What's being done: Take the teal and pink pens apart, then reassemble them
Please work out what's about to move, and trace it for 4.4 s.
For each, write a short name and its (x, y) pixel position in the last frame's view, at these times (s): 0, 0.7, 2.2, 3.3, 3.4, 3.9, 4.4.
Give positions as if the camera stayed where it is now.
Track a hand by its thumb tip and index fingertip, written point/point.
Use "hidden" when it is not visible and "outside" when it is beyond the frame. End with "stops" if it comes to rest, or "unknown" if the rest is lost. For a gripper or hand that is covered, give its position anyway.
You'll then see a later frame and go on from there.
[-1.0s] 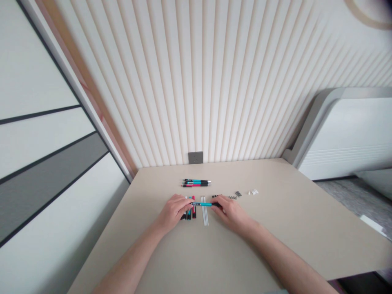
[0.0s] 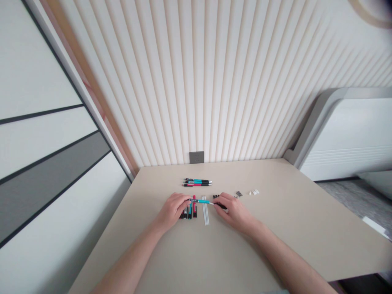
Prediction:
teal pen barrel: (200, 201) (197, 198) (195, 203) (181, 189) (176, 189) (177, 200) (177, 205)
black pen grip: (221, 206) (222, 215) hidden (224, 221) stops
white ink refill: (212, 203) (215, 209) hidden hidden hidden (215, 210) (215, 210)
left hand: (189, 202)/(193, 200) (190, 203)/(191, 203) (190, 203)/(191, 203) (180, 194)/(182, 189) (176, 194)/(178, 190) (173, 209)/(175, 210) (177, 214)/(182, 211)
right hand: (217, 206)/(213, 205) (221, 213)/(223, 218) (214, 212)/(210, 213) (216, 212)/(214, 214) (217, 211)/(213, 213) (217, 206)/(212, 207) (246, 185)/(243, 185)

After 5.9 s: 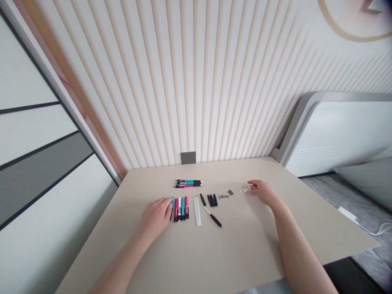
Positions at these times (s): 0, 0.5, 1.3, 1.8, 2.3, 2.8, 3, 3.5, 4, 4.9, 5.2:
black pen grip: (216, 220) (216, 220) (209, 221) (220, 202) (228, 200) (229, 203) (219, 199) (208, 204) stops
white ink refill: (207, 211) (207, 211) (198, 219) (195, 207) (187, 205) (193, 210) (193, 210) (193, 209) (194, 208) stops
left hand: (170, 204)/(175, 202) (172, 205)/(177, 202) (191, 219)/(196, 218) (185, 211)/(188, 212) (185, 211)/(180, 222) (193, 223)/(190, 230) (195, 223)/(191, 230) (201, 229)/(194, 229) (202, 232)/(200, 219) (202, 228)/(199, 218) (202, 227)/(200, 217)
right hand: (253, 186)/(248, 184) (216, 210)/(220, 209) (204, 222)/(202, 222) (218, 203)/(214, 206) (226, 202)/(223, 206) (226, 205)/(224, 207) (222, 200)/(218, 202) (216, 201)/(209, 201) (206, 209)/(203, 203) (205, 208)/(203, 204) (207, 208)/(206, 206)

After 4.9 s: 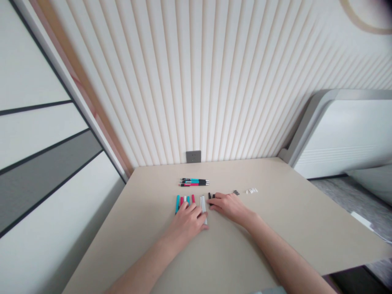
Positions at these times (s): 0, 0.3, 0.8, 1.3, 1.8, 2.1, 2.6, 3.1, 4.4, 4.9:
black pen grip: (211, 203) (213, 202) (212, 203) (209, 213) (207, 212) (208, 209) (214, 211) (228, 196) (236, 183) (224, 191)
left hand: (207, 227)/(204, 217) (208, 226)/(206, 216) (204, 219)/(204, 213) (201, 215)/(202, 218) (202, 215)/(203, 217) (203, 215)/(200, 221) (203, 216)/(201, 221) (204, 220)/(207, 212) (206, 223)/(209, 223) (206, 223)/(209, 223)
right hand: (211, 207)/(208, 203) (213, 207)/(211, 205) (217, 209)/(206, 198) (207, 218)/(204, 212) (206, 216)/(204, 213) (208, 212)/(206, 210) (213, 216)/(207, 211) (225, 197)/(224, 198) (235, 182)/(234, 179) (224, 193)/(222, 191)

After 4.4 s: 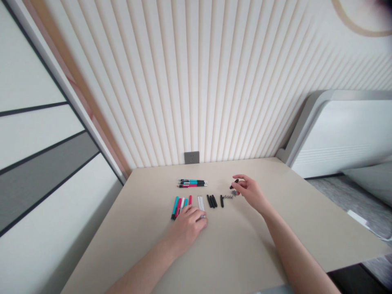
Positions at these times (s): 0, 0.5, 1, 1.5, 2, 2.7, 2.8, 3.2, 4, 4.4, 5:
black pen grip: (235, 184) (222, 192) (218, 201) (218, 198) (218, 199) (218, 199) (217, 199) (217, 199) (215, 198) hidden hidden
left hand: (204, 224)/(207, 225) (205, 224)/(207, 225) (205, 224)/(208, 224) (205, 225)/(208, 225) (204, 224)/(207, 224) (205, 224)/(208, 224) (205, 224)/(208, 224) (205, 225)/(207, 224) (205, 225)/(208, 224) (199, 215)/(204, 209) (182, 187)/(185, 188)
right hand: (233, 183)/(232, 179) (222, 193)/(220, 192) (219, 204)/(214, 203) (224, 204)/(217, 203) (223, 206)/(220, 204) (225, 204)/(217, 201) (224, 205)/(216, 202) (223, 206)/(215, 201) (216, 207)/(211, 202) (213, 209)/(207, 205) (214, 208)/(211, 206)

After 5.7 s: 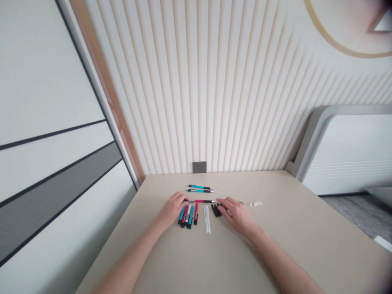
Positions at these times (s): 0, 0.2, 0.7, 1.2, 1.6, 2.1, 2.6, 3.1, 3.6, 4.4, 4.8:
pink pen barrel: (195, 201) (201, 207) (202, 209) (202, 209) (201, 207) (200, 206) (201, 205) (200, 206) stops
black pen grip with white refill: (208, 202) (214, 207) (215, 210) (217, 209) (214, 206) (213, 205) (214, 203) (214, 204) (214, 204) (215, 206) (216, 208)
silver pen tip: (214, 202) (221, 207) hidden hidden hidden (220, 204) (222, 203) (227, 198) (241, 201) (239, 203) hidden
left hand: (187, 201)/(189, 203) (190, 207)/(192, 207) (190, 209)/(195, 207) (193, 212)/(195, 208) (192, 209)/(193, 208) (190, 207)/(192, 207) (191, 208)/(192, 208) (191, 208)/(191, 209) (191, 209)/(192, 209) stops
right hand: (221, 207)/(216, 202) (221, 208)/(215, 206) (221, 209)/(220, 220) (222, 204)/(226, 221) (220, 205)/(218, 207) (221, 205)/(217, 210) (222, 205)/(219, 204) (229, 198)/(227, 197) (243, 201)/(241, 201) (240, 210)/(239, 203) (222, 206)/(217, 211)

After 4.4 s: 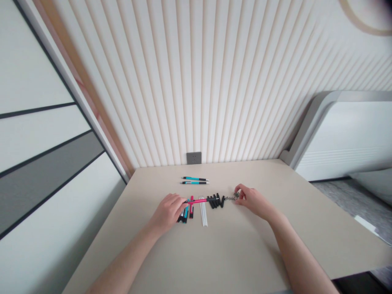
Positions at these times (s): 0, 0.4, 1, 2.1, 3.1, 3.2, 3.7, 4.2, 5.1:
pink pen barrel: (197, 201) (197, 202) (198, 205) (199, 207) (195, 200) (193, 198) (188, 191) (192, 195) (195, 201)
black pen grip with white refill: (211, 199) (212, 202) (214, 203) (214, 207) (218, 202) (217, 200) (217, 205) (220, 226) (221, 227)
left hand: (187, 204)/(188, 204) (187, 206)/(190, 203) (188, 207)/(188, 207) (189, 208)/(190, 209) (186, 203)/(188, 202) (184, 201)/(187, 200) (180, 197)/(182, 194) (182, 199)/(185, 197) (187, 203)/(189, 201)
right hand: (236, 201)/(235, 194) (220, 199)/(214, 204) (215, 205)/(211, 200) (213, 209)/(210, 210) (218, 205)/(213, 204) (220, 204)/(215, 203) (218, 206)/(216, 210) (220, 225)/(217, 228) (217, 220)/(212, 217)

